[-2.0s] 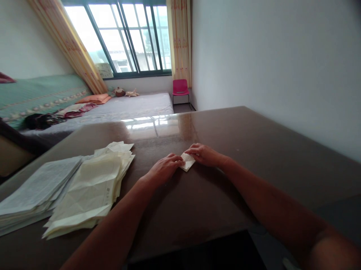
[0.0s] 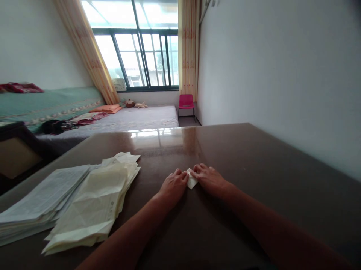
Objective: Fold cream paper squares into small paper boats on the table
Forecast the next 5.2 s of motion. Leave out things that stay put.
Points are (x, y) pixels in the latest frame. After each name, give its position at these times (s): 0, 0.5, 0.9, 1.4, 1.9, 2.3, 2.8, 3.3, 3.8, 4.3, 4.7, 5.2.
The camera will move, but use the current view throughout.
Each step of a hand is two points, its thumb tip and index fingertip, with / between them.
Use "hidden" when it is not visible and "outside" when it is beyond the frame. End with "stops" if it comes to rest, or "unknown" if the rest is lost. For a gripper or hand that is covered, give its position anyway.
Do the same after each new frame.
small cream folded paper boat: (191, 179) (191, 179) (193, 180) (195, 181) (190, 174) (185, 170) (189, 174) stops
left hand: (187, 182)/(192, 176) (184, 183)/(189, 180) (186, 189)/(192, 188) (190, 188)/(191, 190) (188, 175)/(189, 174) (185, 173)/(185, 168) (186, 181)/(186, 184) (184, 175)/(188, 169) (188, 183)/(194, 179) (187, 186)/(190, 179) (182, 185)/(184, 183) (185, 180)/(184, 176)
right hand: (196, 179)/(189, 172) (201, 184)/(197, 183) (193, 178)/(196, 174) (192, 180)/(195, 172) (189, 175)/(191, 164) (194, 173)/(192, 172) (196, 179)/(195, 181) (193, 174)/(194, 171) (192, 173)/(192, 173) (200, 183)/(195, 178) (203, 185)/(202, 188) (194, 176)/(195, 171)

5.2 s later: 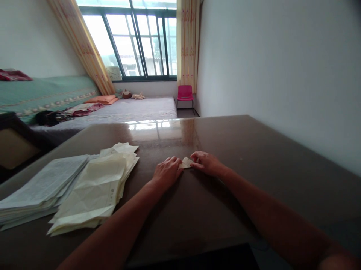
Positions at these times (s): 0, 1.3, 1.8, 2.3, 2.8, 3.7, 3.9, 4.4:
small cream folded paper boat: (187, 163) (187, 160) (186, 161) (186, 164) (187, 166) (187, 168) stops
left hand: (183, 168)/(182, 165) (185, 161)/(185, 153) (186, 160)/(185, 148) (187, 163)/(187, 152) (183, 165)/(185, 159) (187, 170)/(185, 174) (187, 170)/(188, 172) (186, 177)/(193, 173)
right hand: (192, 164)/(192, 160) (189, 158)/(188, 157) (187, 159)/(187, 158) (184, 164)/(183, 162) (188, 165)/(186, 161) (191, 171)/(191, 170) (191, 173)/(187, 166) (193, 173)/(186, 168)

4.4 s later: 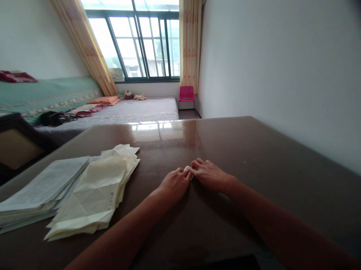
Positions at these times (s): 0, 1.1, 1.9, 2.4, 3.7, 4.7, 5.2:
left hand: (187, 181)/(195, 176) (188, 185)/(191, 175) (185, 184)/(190, 179) (188, 178)/(188, 175) (188, 170)/(189, 163) (181, 163)/(181, 163) (179, 172)/(184, 166)
right hand: (195, 176)/(188, 171) (195, 178)/(190, 175) (194, 174)/(189, 170) (197, 180)/(192, 173) (189, 172)/(191, 171) (194, 160)/(194, 161) (198, 167)/(202, 165)

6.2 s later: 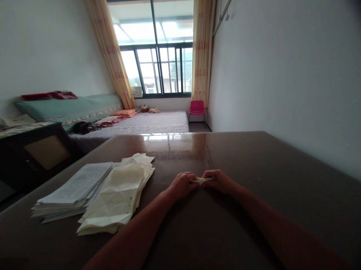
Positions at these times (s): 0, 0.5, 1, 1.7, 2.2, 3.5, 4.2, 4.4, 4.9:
small cream folded paper boat: (201, 180) (199, 181) (200, 182) (201, 179) (202, 166) (267, 154) stops
left hand: (197, 185)/(197, 186) (197, 184)/(198, 176) (196, 183)/(199, 182) (192, 184)/(192, 180) (195, 177)/(193, 162) (153, 184)/(145, 171) unknown
right hand: (204, 185)/(204, 184) (203, 184)/(205, 183) (203, 183)/(203, 183) (214, 182)/(212, 177) (213, 166)/(213, 165) (221, 181)/(216, 177) (220, 182)/(215, 182) stops

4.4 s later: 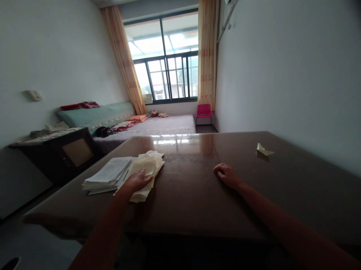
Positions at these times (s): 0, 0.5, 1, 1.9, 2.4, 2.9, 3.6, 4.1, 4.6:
creased cream paper sheet: (141, 178) (139, 179) (136, 179) (205, 170) (203, 173) (202, 168) (201, 171) (201, 170) (200, 167)
left hand: (152, 176)/(146, 171) (149, 178)/(148, 175) (148, 179)/(148, 174) (199, 166)/(201, 166) (196, 178)/(201, 179) (196, 173)/(196, 175) (192, 172)/(194, 168) (205, 181)/(205, 173) (200, 176)/(202, 173)
right hand: (219, 173)/(214, 172) (219, 173)/(214, 172) (218, 173)/(214, 173) (214, 174)/(213, 151) (211, 181)/(204, 176) (211, 170)/(211, 176) (210, 171)/(207, 166) (210, 170)/(207, 165) (207, 179)/(200, 170)

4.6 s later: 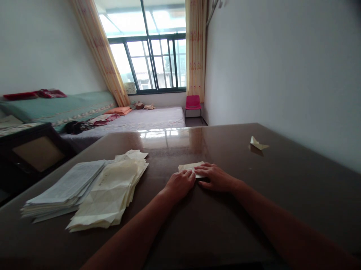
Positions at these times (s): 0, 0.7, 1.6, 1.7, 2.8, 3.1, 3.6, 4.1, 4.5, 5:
small cream folded paper boat: (258, 145) (258, 145) (258, 145) (258, 145) (258, 145) (258, 145) (254, 144) (244, 148) stops
creased cream paper sheet: (192, 170) (196, 172) (197, 170) (197, 168) (198, 175) (198, 173) (198, 174) (197, 173) (197, 175) (202, 175)
left hand: (193, 180)/(195, 176) (186, 177)/(189, 176) (186, 173)/(193, 167) (195, 180)/(198, 173) (197, 187)/(197, 180) (195, 185)/(196, 181) (196, 189)/(196, 179) (195, 185)/(198, 181) (193, 186)/(197, 185) (188, 179)/(195, 176)
right hand: (200, 184)/(192, 172) (204, 181)/(199, 178) (208, 175)/(201, 175) (207, 177)/(201, 176) (214, 171)/(202, 168) (219, 157)/(214, 151) (260, 148)/(259, 146) (223, 160)/(218, 152) (204, 179)/(198, 171) (207, 168)/(204, 175)

